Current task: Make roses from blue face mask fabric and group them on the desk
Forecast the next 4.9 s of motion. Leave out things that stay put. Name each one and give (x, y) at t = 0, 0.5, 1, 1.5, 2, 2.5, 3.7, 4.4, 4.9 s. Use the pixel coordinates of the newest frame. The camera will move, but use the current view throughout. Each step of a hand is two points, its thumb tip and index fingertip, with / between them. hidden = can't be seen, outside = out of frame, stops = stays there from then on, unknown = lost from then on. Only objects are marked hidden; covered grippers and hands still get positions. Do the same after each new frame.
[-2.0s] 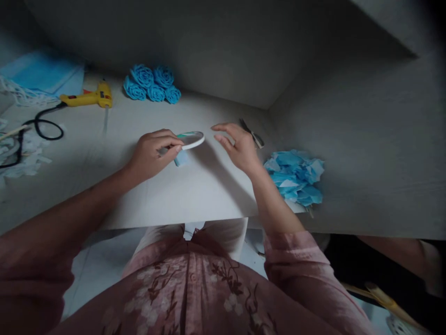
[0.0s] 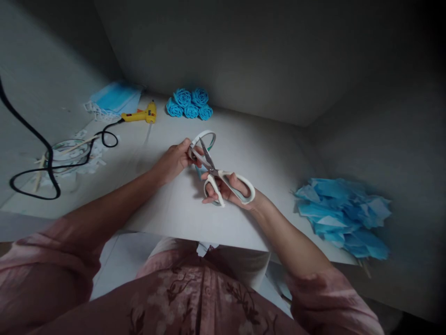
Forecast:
white tape roll: (203, 144) (214, 153) (213, 147) (206, 146) (197, 142) (205, 151) (211, 149) (205, 147) (197, 143)
white-handled scissors: (218, 177) (220, 177) (224, 174) (213, 191) (221, 178) (221, 179) (223, 177) (211, 191) (221, 178)
left hand: (189, 133)/(198, 153) (203, 161)/(207, 171) (203, 158)/(202, 165) (199, 147)/(199, 154) (188, 126)/(194, 152) (199, 141)/(198, 165) (205, 155)/(198, 163) (201, 148)/(199, 155) (189, 127)/(195, 151)
right hand: (232, 173)/(201, 181) (232, 172)/(199, 181) (233, 168)/(201, 177) (208, 204)/(195, 191) (232, 171)/(206, 184) (230, 172)/(203, 185) (226, 169)/(202, 180) (198, 205)/(198, 188) (230, 173)/(203, 183)

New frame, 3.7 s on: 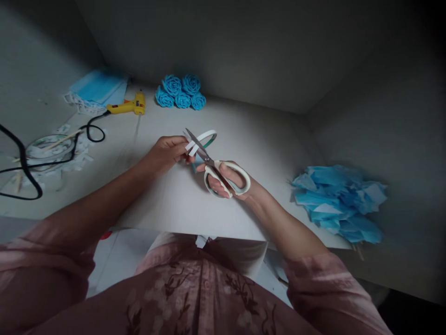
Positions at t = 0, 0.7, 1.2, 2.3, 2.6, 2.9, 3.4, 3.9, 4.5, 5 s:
white tape roll: (205, 140) (198, 139) (189, 134) (201, 143) (199, 139) (200, 139) (195, 156) (194, 157) (193, 152) (192, 148)
white-handled scissors: (216, 168) (206, 183) (215, 169) (216, 171) (217, 170) (219, 169) (211, 180) (206, 182) stops
left hand: (197, 146)/(191, 155) (194, 139)/(192, 147) (179, 116)/(187, 143) (187, 142)/(192, 160) (192, 138)/(191, 157) (182, 121)/(192, 151) (184, 142)/(184, 159) (192, 146)/(187, 160) (193, 151)/(189, 160) (192, 149)/(190, 156)
right hand: (220, 160)/(196, 173) (192, 199)/(193, 181) (225, 164)/(198, 176) (222, 156)/(198, 179) (218, 153)/(197, 175) (221, 153)/(198, 174) (209, 174)/(194, 190) (194, 193)/(195, 188) (197, 190)/(199, 177) (199, 188)/(202, 173)

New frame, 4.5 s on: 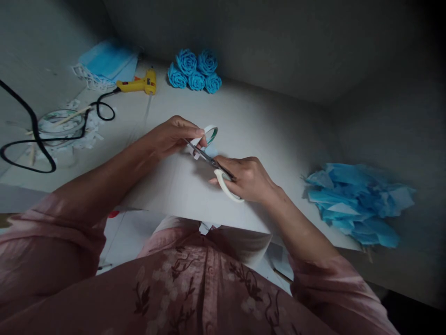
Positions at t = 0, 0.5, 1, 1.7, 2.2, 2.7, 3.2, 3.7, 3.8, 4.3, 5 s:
white tape roll: (207, 137) (207, 134) (183, 106) (205, 122) (207, 122) (215, 130) (222, 135) (228, 135) (227, 133) (228, 130) (223, 128)
white-handled scissors: (217, 169) (218, 170) (220, 180) (246, 150) (234, 162) (228, 162) (231, 159) (233, 157) (233, 157) (237, 155) (247, 159)
left hand: (208, 136)/(203, 145) (207, 134)/(203, 141) (178, 85)/(184, 103) (200, 125)/(210, 121) (200, 114)/(205, 125) (203, 122)/(214, 133) (211, 133)/(221, 144) (213, 149)/(226, 146) (214, 151)/(226, 142) (214, 152)/(219, 149) (213, 139)/(216, 139)
right hand: (209, 177)/(210, 164) (211, 176)/(213, 160) (203, 195)/(198, 175) (259, 131)/(212, 150) (250, 147)/(204, 171) (234, 145)/(202, 171) (235, 137)/(198, 166) (237, 134)/(201, 160) (236, 136)/(203, 162) (235, 134)/(205, 157) (221, 177)/(206, 145)

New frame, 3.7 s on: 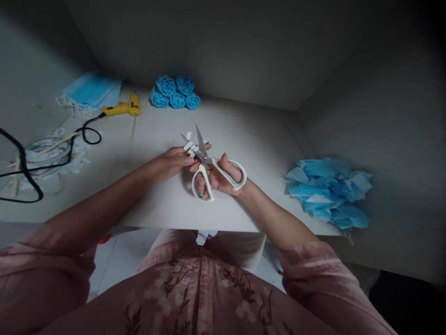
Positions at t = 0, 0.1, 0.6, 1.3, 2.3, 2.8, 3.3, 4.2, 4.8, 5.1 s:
white tape roll: (201, 149) (201, 147) (202, 144) (200, 141) (236, 147) (251, 142) stops
white-handled scissors: (210, 166) (210, 166) (213, 164) (212, 166) (263, 147) (260, 162) (253, 164) stops
small blue mask fabric square: (192, 163) (192, 163) (192, 163) (192, 163) (192, 163) (192, 163) (192, 163) (194, 155) stops
left hand: (195, 160)/(208, 156) (197, 162)/(208, 152) (197, 163)/(203, 160) (197, 151)/(200, 150) (222, 151)/(228, 149) (236, 137)/(244, 134) (195, 130)/(199, 123) (189, 134)/(196, 143) (196, 156)/(189, 161) (198, 152)/(189, 158)
right hand: (216, 145)/(187, 171) (216, 146)/(189, 173) (215, 145)/(190, 168) (203, 185)/(188, 157) (272, 141)/(260, 148) (265, 156)/(263, 162) (248, 154)/(241, 150) (199, 145)/(203, 145) (208, 137)/(211, 128) (212, 133)/(205, 135)

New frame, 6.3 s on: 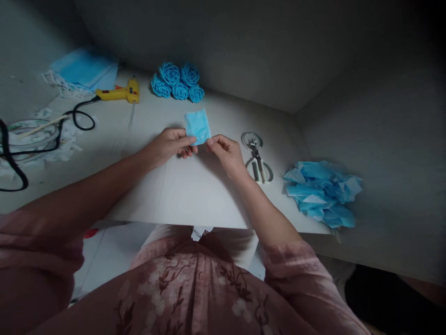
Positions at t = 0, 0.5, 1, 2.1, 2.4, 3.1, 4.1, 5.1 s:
small blue mask fabric square: (198, 127) (196, 128) (199, 135) (199, 133) (200, 138) (200, 140) (197, 137) (202, 147)
left hand: (201, 142)/(195, 147) (202, 144)/(193, 148) (201, 150)/(193, 152) (202, 141)/(191, 149) (193, 130)/(189, 136) (197, 146)/(196, 151) (192, 122)/(189, 114) (196, 145)/(201, 125)
right hand: (207, 136)/(208, 149) (208, 135)/(204, 147) (207, 137)/(208, 149) (205, 141)/(207, 148) (202, 142)/(205, 149) (199, 150)/(206, 155) (200, 143)/(203, 148) (211, 133)/(212, 147)

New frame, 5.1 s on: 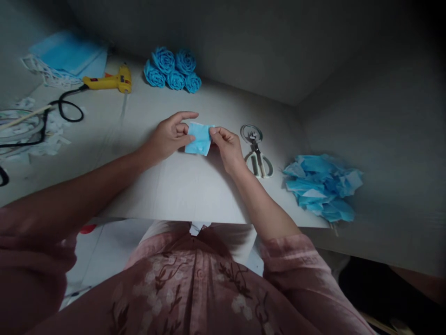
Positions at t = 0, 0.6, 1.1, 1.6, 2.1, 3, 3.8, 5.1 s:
small blue mask fabric square: (199, 139) (195, 140) (195, 137) (203, 129) (203, 131) (199, 126) (194, 125) (202, 131)
left hand: (193, 137)/(199, 117) (190, 132)/(194, 111) (191, 126)/(189, 110) (199, 126)/(190, 141) (199, 140)/(189, 146) (201, 127)/(191, 140) (203, 142)/(191, 145) (199, 134)/(190, 141)
right hand: (208, 124)/(210, 140) (206, 121)/(203, 140) (197, 133)/(204, 147) (208, 125)/(211, 141) (209, 124)/(210, 141) (207, 124)/(208, 139) (206, 125)/(205, 141) (202, 129)/(202, 140)

